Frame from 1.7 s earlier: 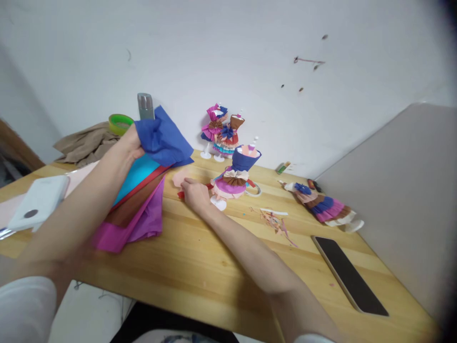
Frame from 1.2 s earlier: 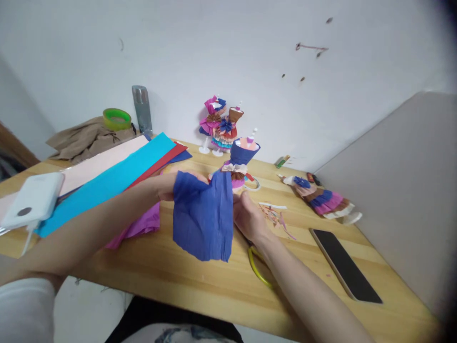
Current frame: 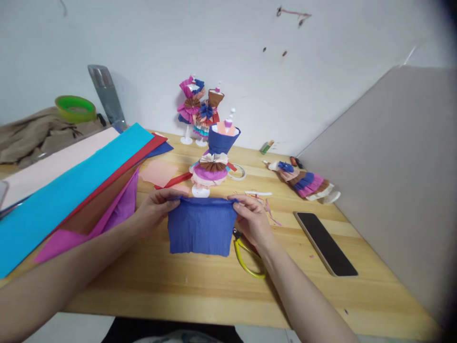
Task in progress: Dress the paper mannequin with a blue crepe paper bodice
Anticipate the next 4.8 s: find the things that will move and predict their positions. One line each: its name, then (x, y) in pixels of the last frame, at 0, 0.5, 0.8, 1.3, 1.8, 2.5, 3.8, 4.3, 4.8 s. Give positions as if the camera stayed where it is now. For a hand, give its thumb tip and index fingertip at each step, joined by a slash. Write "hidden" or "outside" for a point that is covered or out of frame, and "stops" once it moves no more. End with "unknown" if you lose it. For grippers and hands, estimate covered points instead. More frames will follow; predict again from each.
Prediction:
blue crepe paper piece: (201, 226) (202, 225) (203, 215) (209, 198) (210, 199) (207, 208) (205, 189) (199, 211) (200, 223)
left hand: (184, 202)/(186, 196) (180, 202)/(185, 207) (188, 203)/(186, 192) (193, 186)/(191, 177) (193, 176)/(188, 180) (193, 189)/(185, 190) (192, 174)/(190, 173) (183, 198)/(183, 194) (180, 209)/(178, 210)
right hand: (231, 206)/(230, 200) (224, 207)/(228, 203) (224, 203)/(231, 205) (236, 180)/(241, 185) (236, 178)/(242, 185) (228, 186)/(233, 190) (229, 176)/(233, 180) (222, 190)/(229, 196) (221, 200)/(228, 206)

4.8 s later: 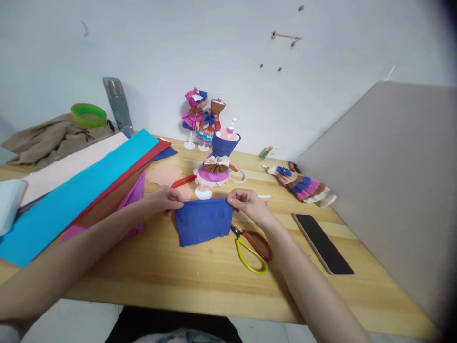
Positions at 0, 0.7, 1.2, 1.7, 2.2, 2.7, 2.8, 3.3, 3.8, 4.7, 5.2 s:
blue crepe paper piece: (204, 221) (199, 229) (199, 231) (198, 230) (198, 227) (198, 228) (197, 227) (198, 225) (210, 223) (211, 226) (213, 222)
left hand: (185, 208)/(183, 209) (180, 217)/(181, 215) (179, 219)/(180, 215) (179, 215)/(177, 214) (183, 213)/(182, 211) (193, 203)/(196, 199) (208, 205)/(211, 203) (214, 201)/(211, 207) (212, 205)/(208, 205) (213, 209)/(207, 210) (212, 203)/(210, 205)
right hand: (224, 199)/(230, 205) (220, 208)/(225, 213) (220, 210)/(226, 213) (220, 210)/(224, 213) (221, 207)/(226, 210) (218, 209)/(222, 213) (216, 206)/(221, 209) (209, 202)/(224, 203) (228, 200)/(235, 201) (216, 207)/(222, 210) (219, 205)/(225, 208)

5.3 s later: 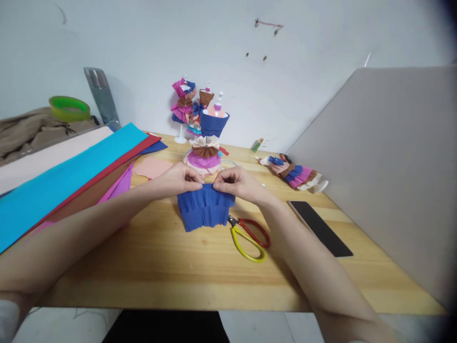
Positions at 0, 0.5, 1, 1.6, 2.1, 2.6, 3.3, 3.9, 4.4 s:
blue crepe paper piece: (205, 206) (211, 201) (221, 208) (210, 210) (205, 209) (196, 210) (199, 208) (196, 211) (197, 213)
left hand: (202, 187)/(201, 190) (200, 181)/(195, 181) (218, 202)/(202, 184) (209, 185)/(200, 192) (196, 186)/(192, 186) (186, 191)/(181, 191) (184, 189)/(181, 189) (178, 192)/(178, 194) unknown
right hand: (211, 187)/(218, 193) (213, 181)/(219, 189) (213, 190)/(217, 198) (217, 186)/(220, 191) (218, 189)/(223, 193) (217, 202)/(231, 201) (219, 198)/(231, 199) (217, 200)/(227, 199) (226, 217)/(221, 219)

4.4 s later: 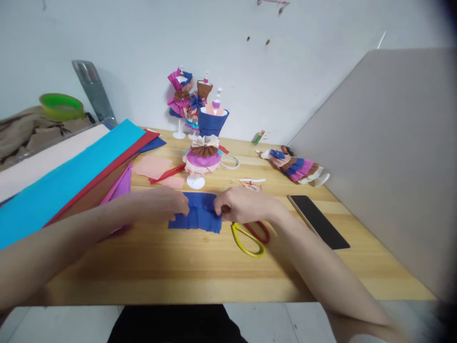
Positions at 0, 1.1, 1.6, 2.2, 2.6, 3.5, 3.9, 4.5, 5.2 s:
blue crepe paper piece: (197, 212) (196, 210) (196, 208) (195, 212) (200, 195) (204, 182) (209, 178) (214, 177) (205, 165)
right hand: (226, 215)/(221, 217) (217, 214)/(219, 219) (217, 194)/(219, 195) (212, 198)/(211, 190) (206, 169)/(209, 169) (229, 150)/(231, 148) (242, 148)/(235, 150) (235, 154)/(236, 149) (240, 148)/(243, 145)

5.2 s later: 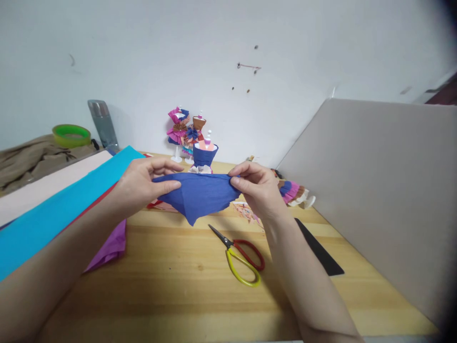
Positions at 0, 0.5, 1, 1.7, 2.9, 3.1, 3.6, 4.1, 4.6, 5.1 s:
blue crepe paper piece: (199, 193) (196, 195) (211, 202) (199, 204) (194, 209) (198, 203) (200, 195) (199, 192) (201, 196) (211, 216)
left hand: (183, 183)/(182, 172) (177, 173)/(180, 174) (192, 197)/(191, 181) (188, 186)/(178, 191) (176, 188)/(179, 190) (178, 186)/(180, 188) (182, 184)/(180, 184) (179, 183)/(181, 183) (183, 188)/(185, 186) (203, 219)/(227, 195)
right hand: (228, 180)/(231, 177) (228, 177)/(231, 175) (223, 181)/(226, 179) (221, 184)/(223, 182) (220, 190)/(222, 183) (221, 186)/(223, 181) (222, 180)/(222, 177) (223, 179)/(227, 180) (219, 185)/(220, 185) (220, 193)/(222, 194)

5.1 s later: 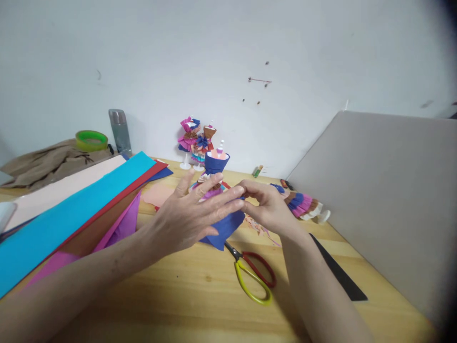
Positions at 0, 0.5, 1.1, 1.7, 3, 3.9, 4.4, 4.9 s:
blue crepe paper piece: (223, 225) (227, 218) (226, 221) (222, 217) (214, 208) (211, 209) (208, 203) (209, 201)
left hand: (215, 227)/(240, 204) (214, 216)/(216, 202) (211, 211)/(211, 202) (203, 205)/(202, 211) (197, 194)/(194, 197) (197, 194)/(193, 199) (192, 183)/(189, 184) (192, 183)/(192, 179)
right hand: (233, 201)/(234, 203) (237, 202)/(238, 206) (238, 203)/(239, 207) (238, 200)/(240, 203) (239, 190)/(244, 194) (237, 188)/(241, 192) (237, 185)/(240, 189) (241, 185)/(242, 183)

